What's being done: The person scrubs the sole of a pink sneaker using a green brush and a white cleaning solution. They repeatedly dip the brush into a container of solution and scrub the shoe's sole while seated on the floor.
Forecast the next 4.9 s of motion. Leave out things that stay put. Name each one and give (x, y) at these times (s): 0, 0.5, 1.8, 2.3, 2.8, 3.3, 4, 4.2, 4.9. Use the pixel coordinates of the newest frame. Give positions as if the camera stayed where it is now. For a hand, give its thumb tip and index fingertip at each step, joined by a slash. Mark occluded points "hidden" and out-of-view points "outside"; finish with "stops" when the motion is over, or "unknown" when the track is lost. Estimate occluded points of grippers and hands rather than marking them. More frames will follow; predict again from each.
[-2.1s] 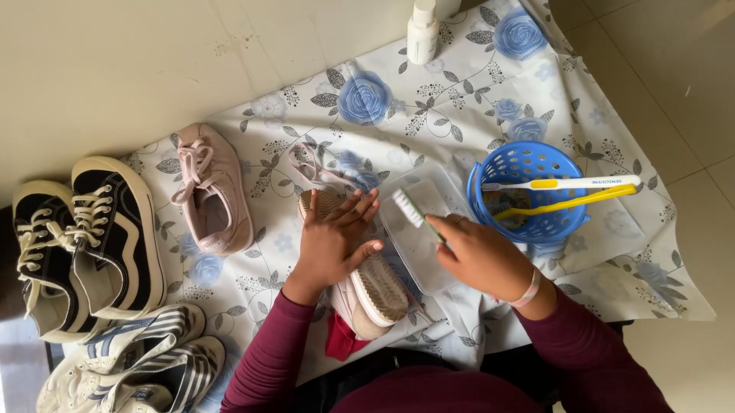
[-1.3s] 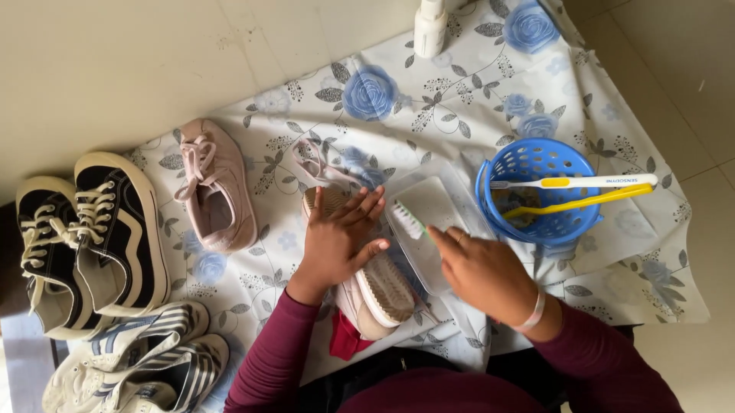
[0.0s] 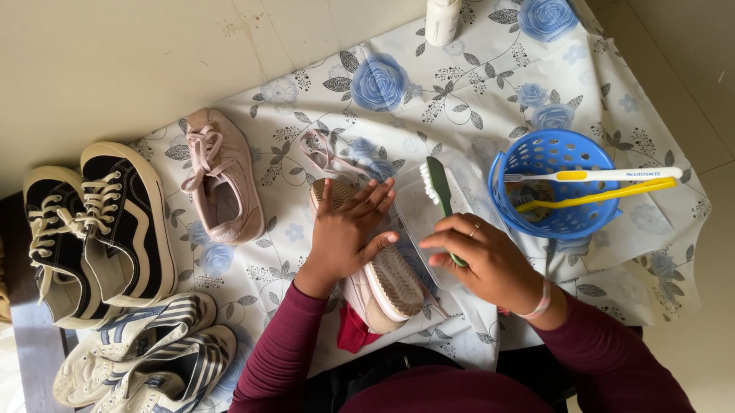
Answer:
green scrub brush: (444, 202) (431, 229) (425, 240) (426, 241) (438, 224) (442, 219) (437, 235) (429, 239) (442, 224)
right hand: (429, 260)/(426, 246) (431, 265)/(422, 257) (425, 298)/(421, 282) (428, 288)/(421, 276) (429, 270)/(421, 259) (434, 262)/(424, 246) (437, 264)/(423, 258) (428, 273)/(415, 267) (446, 263)/(436, 255)

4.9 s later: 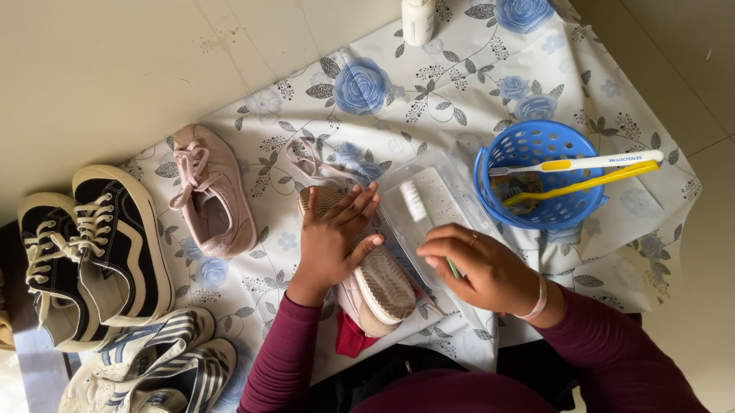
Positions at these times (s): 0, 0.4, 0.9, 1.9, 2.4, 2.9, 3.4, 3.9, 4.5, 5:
green scrub brush: (427, 225) (420, 243) (390, 292) (370, 270) (380, 262) (378, 250) (374, 282) (376, 291) (385, 265) (400, 253)
pink sneaker: (365, 268) (358, 267) (343, 264) stops
left hand: (385, 239)/(382, 197) (373, 234)/(367, 193) (352, 231)/(356, 207) (351, 229)/(353, 199) (347, 221)/(358, 199) stops
right hand: (434, 263)/(423, 255) (452, 290)/(425, 273) (431, 329)/(416, 322) (393, 258)/(376, 266) (411, 253)/(381, 257) (411, 242)/(378, 246) (408, 273)/(376, 279) (411, 275)/(377, 286) (422, 259)/(389, 263) (439, 243)/(407, 249)

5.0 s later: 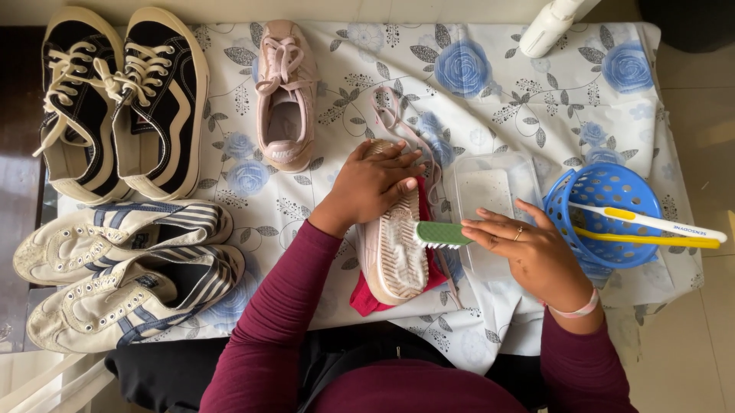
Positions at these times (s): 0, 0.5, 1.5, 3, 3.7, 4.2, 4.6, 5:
green scrub brush: (456, 234) (458, 219) (453, 270) (442, 273) (434, 271) (429, 234) (427, 249) (427, 229)
right hand: (498, 239)/(466, 233) (494, 229)/(463, 215) (505, 276)/(462, 271) (490, 284)/(451, 279) (486, 290)/(446, 284) (463, 255)/(434, 244) (474, 267)/(435, 263) (463, 238)/(434, 228)

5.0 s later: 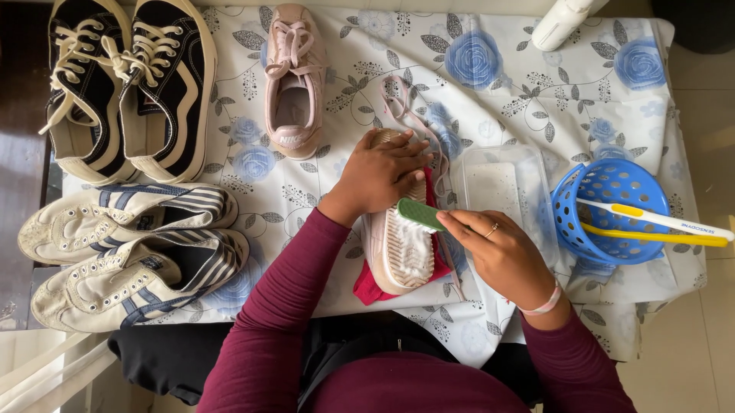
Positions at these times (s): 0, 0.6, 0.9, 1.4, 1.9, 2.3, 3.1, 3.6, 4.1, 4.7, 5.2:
green scrub brush: (434, 219) (419, 226) (447, 228) (420, 226) (452, 231) (443, 236) (450, 240) (453, 246) (447, 248) (438, 256) (435, 259)
right hand: (470, 229)/(441, 218) (449, 231)/(423, 225) (488, 231)/(457, 225) (458, 231)/(425, 224) (493, 234)/(460, 225) (493, 241)/(452, 233) (513, 235)/(457, 234) (502, 246)/(461, 242) (500, 245)/(454, 242) (509, 254)/(443, 253) (494, 253)/(438, 253)

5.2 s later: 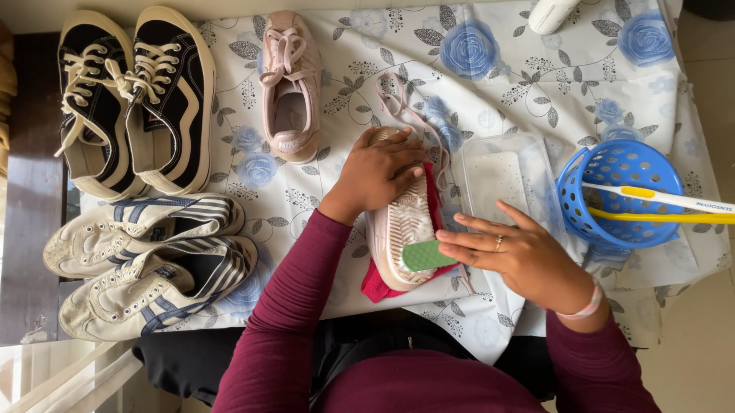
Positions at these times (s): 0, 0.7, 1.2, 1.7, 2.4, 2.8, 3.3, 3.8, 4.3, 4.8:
green scrub brush: (438, 254) (453, 254) (444, 257) (438, 258) (452, 258) (445, 259) (454, 259) (436, 253) (435, 232) (445, 228)
right hand: (498, 244)/(440, 247) (530, 244)/(458, 248) (511, 242)/(450, 250) (482, 240)/(441, 249) (501, 238)/(457, 253) (483, 239)/(447, 250) (498, 232)/(457, 250) (477, 234)/(439, 246) (467, 232)/(439, 227) (471, 232)/(452, 220)

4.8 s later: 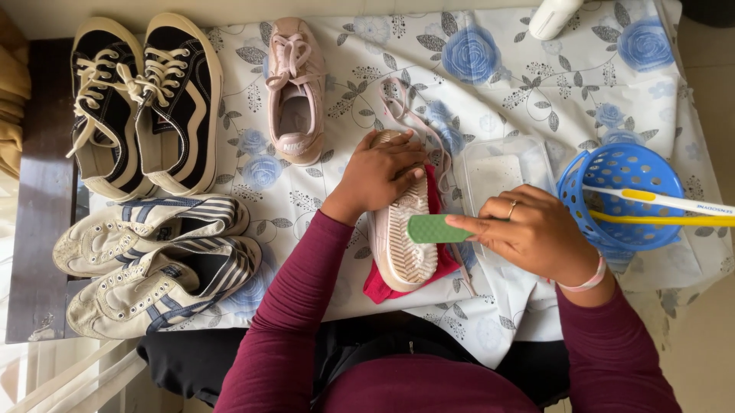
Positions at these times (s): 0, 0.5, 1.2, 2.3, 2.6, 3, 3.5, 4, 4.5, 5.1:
green scrub brush: (446, 228) (427, 243) (429, 241) (429, 223) (449, 221) (443, 227) (449, 213) (444, 211) (451, 211) (451, 219)
right hand: (471, 233)/(453, 220) (458, 244)/(431, 239) (471, 224)/(430, 234) (488, 212)/(433, 220) (524, 213)/(457, 218) (507, 219)/(451, 229) (516, 214)/(459, 216) (514, 213)/(454, 215) (518, 216)/(460, 215) (528, 222)/(457, 222)

